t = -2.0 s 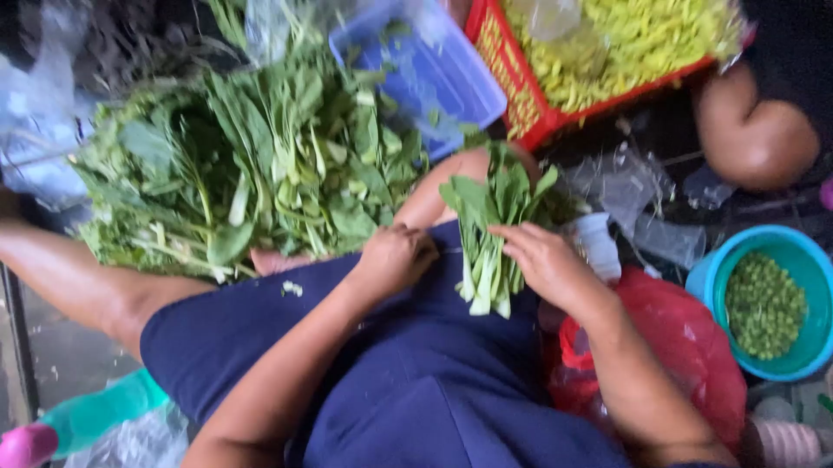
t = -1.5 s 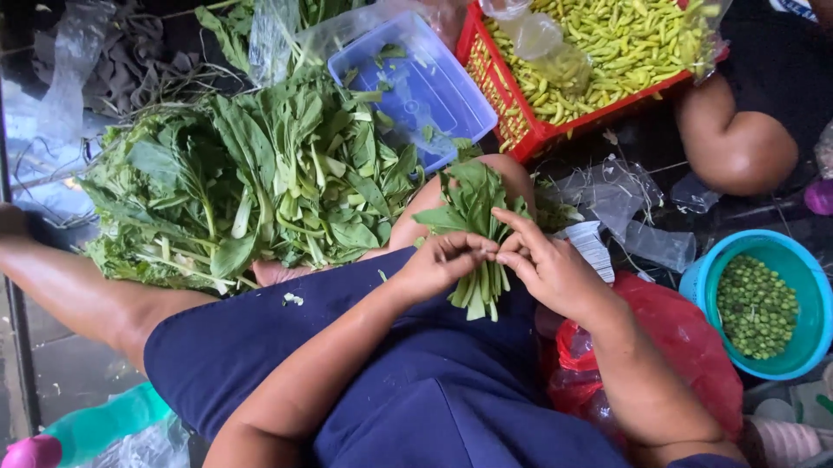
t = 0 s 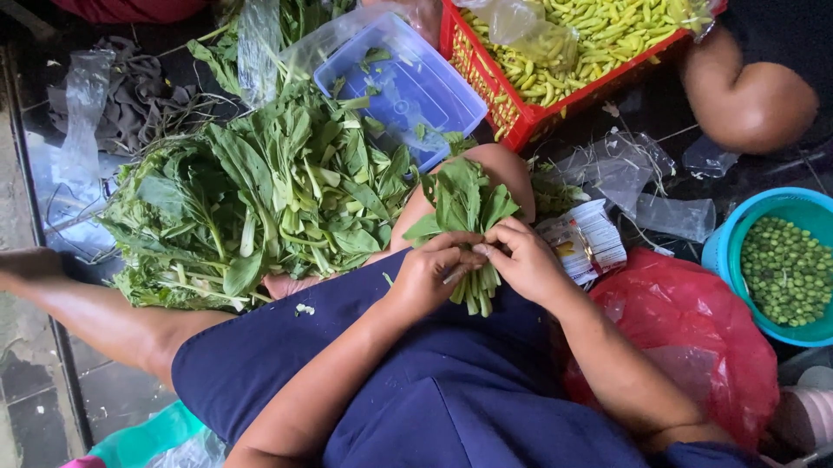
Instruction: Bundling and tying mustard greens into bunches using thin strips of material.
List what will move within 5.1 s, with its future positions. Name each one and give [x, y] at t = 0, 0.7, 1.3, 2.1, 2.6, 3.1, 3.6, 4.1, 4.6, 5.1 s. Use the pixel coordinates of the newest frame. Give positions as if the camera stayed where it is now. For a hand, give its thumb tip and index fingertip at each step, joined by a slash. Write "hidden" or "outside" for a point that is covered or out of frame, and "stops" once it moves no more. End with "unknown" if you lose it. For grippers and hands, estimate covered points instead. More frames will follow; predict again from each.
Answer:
bunch of small-leaved mustard greens: [469, 231] [471, 232] [473, 228] [474, 230] [472, 231] [469, 228] [468, 230] [454, 238] [423, 138] [398, 83]
left hand: [476, 265]/[480, 266] [447, 264]/[446, 264] [486, 258]/[484, 255] [473, 255]/[467, 251] [470, 261]/[469, 226] [472, 245]/[474, 241] [471, 244]/[471, 248] [444, 284]/[439, 264] [401, 212]/[398, 183] [276, 212]/[250, 201]
right hand: [481, 253]/[485, 248] [519, 222]/[515, 230] [486, 239]/[485, 242] [495, 274]/[499, 274] [478, 252]/[485, 245] [482, 253]/[483, 248] [481, 249]/[483, 243] [485, 257]/[497, 249] [434, 177]/[453, 158] [333, 169]/[340, 158]

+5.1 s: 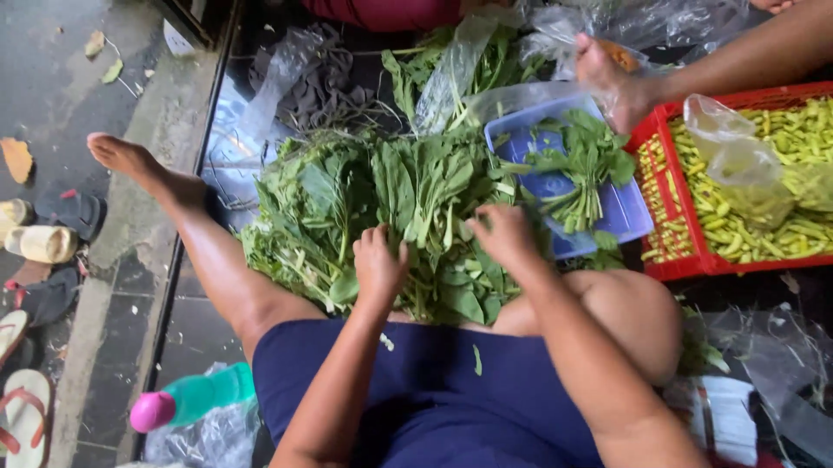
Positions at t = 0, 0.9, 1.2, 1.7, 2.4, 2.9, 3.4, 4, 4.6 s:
bunch of long-leaved mustard greens: hidden [468, 199] [470, 218] [451, 200] [466, 200] [460, 183] [461, 198] [474, 213] [495, 206]
left hand: [404, 246]/[386, 227] [406, 224]/[408, 220] [409, 241]/[401, 235] [447, 236]/[413, 207] [419, 244]/[400, 225] [433, 262]/[425, 249] [445, 247]/[440, 245] [483, 224]/[450, 237] [435, 266]/[411, 235]
right hand: [471, 224]/[480, 214] [479, 221]/[476, 210] [470, 239]/[477, 227] [458, 239]/[465, 232] [479, 232]/[479, 231] [471, 212]/[468, 208] [458, 236]/[465, 241] [486, 207]/[485, 242] [464, 227]/[477, 239]

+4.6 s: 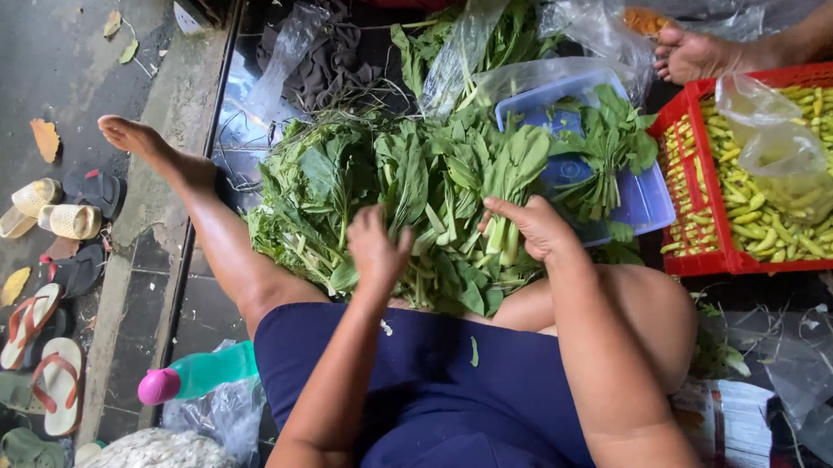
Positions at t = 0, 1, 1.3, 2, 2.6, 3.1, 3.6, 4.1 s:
bunch of long-leaved mustard greens: [510, 189] [500, 190] [494, 195] [500, 197] [491, 221] [458, 284] [505, 314] [513, 314]
left hand: [444, 249]/[422, 216] [375, 221]/[380, 219] [401, 222]/[403, 232] [349, 180]/[343, 187] [498, 295]/[472, 255] [492, 284]/[514, 287] [510, 356]/[530, 351] [516, 353]/[535, 355]
right hand: [475, 210]/[491, 222] [477, 204]/[483, 209] [468, 211]/[476, 220] [475, 207]/[478, 213] [464, 246]/[467, 255] [511, 319]/[518, 312] [831, 425]/outside outside

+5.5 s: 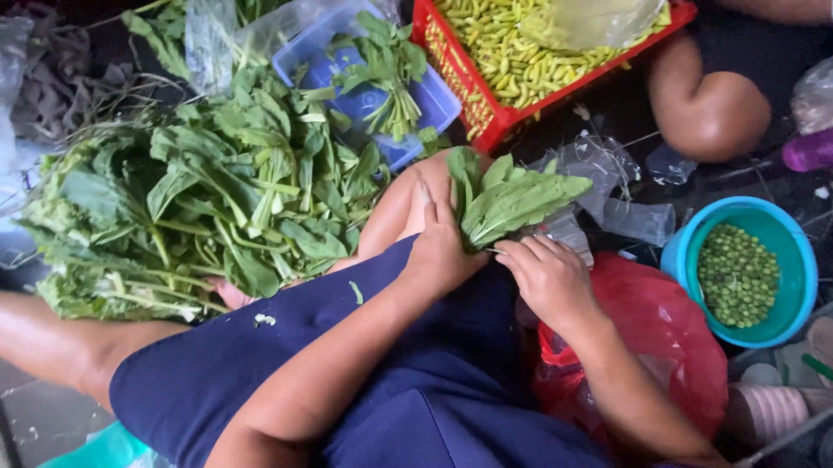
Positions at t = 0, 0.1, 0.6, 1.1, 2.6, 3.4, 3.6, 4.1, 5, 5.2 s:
bunch of long-leaved mustard greens: [501, 208] [503, 211] [470, 215] [473, 213] [467, 211] [463, 210] [457, 209] [460, 217] [463, 216] [466, 213]
thin tying strip: [424, 190] [428, 193] [408, 203] [420, 194] [467, 232] [464, 226] [459, 226] [464, 236] stops
left hand: [484, 255]/[442, 186] [493, 271]/[451, 191] [412, 207]/[405, 209] [432, 217]/[431, 220] [461, 235]/[464, 230] [457, 233]/[461, 227] [445, 231]/[440, 229] [457, 233]/[446, 221] [460, 243]/[456, 234] [465, 244]/[458, 235]
right hand: [498, 258]/[499, 245] [493, 255]/[494, 244] [472, 240]/[484, 240] [473, 238]/[479, 233] [469, 246]/[476, 240] [469, 224]/[467, 226] [478, 221]/[480, 219] [469, 238]/[477, 233] [476, 233]/[481, 227] [476, 248]/[481, 242]

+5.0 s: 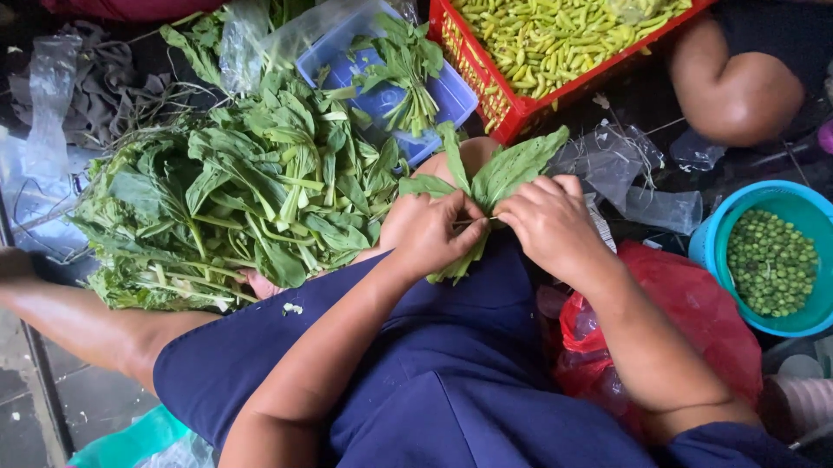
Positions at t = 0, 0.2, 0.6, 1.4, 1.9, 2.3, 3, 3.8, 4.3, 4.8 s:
bunch of long-leaved mustard greens: [482, 205] [484, 203] [483, 203] [486, 204] [487, 207] [491, 209] [485, 133] [386, 78] stops
loose handful of mustard greens: hidden hidden hidden hidden hidden hidden hidden [295, 172] [295, 172] [292, 199]
left hand: [479, 229]/[474, 220] [483, 232]/[476, 224] [479, 234]/[472, 175] [489, 223]/[479, 225] [489, 225]/[475, 227] [480, 233]/[466, 231] [473, 231]/[458, 176] [278, 214]/[258, 206] [310, 208]/[300, 189] [212, 222]/[181, 225]
right hand: [494, 218]/[500, 213] [495, 233]/[500, 228] [488, 229]/[490, 222] [498, 223]/[494, 221] [500, 229]/[501, 227] [507, 228]/[513, 226] [477, 169]/[488, 143] [303, 213]/[294, 191] [294, 180]/[293, 187] [296, 222]/[299, 200]

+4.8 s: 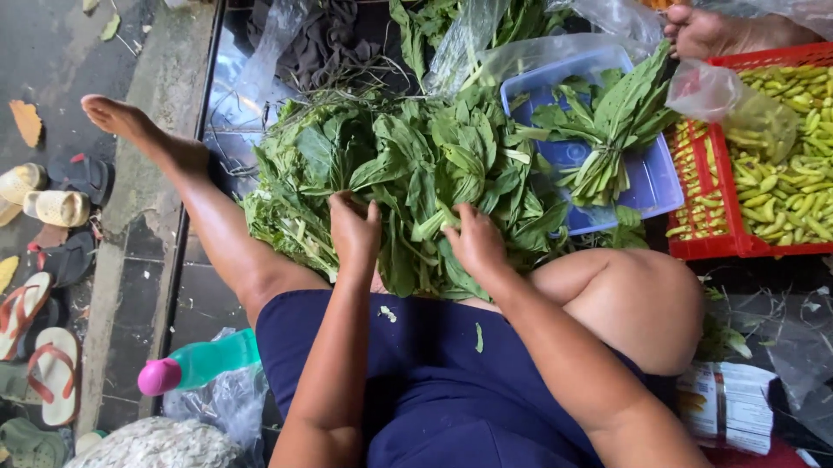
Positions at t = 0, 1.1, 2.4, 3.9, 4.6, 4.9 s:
loose handful of mustard greens: [449, 205] [504, 203] [577, 158] [529, 185] [532, 177] [471, 179]
left hand: [374, 203]/[348, 194] [437, 219]/[429, 211] [487, 205]/[482, 199] [438, 184]/[437, 181] [470, 203]/[461, 207] [463, 227]/[459, 227]
right hand: [444, 231]/[455, 211] [501, 183]/[502, 189] [546, 167]/[539, 173] [515, 169]/[520, 178] [517, 174]/[525, 175] [475, 212]/[477, 198]

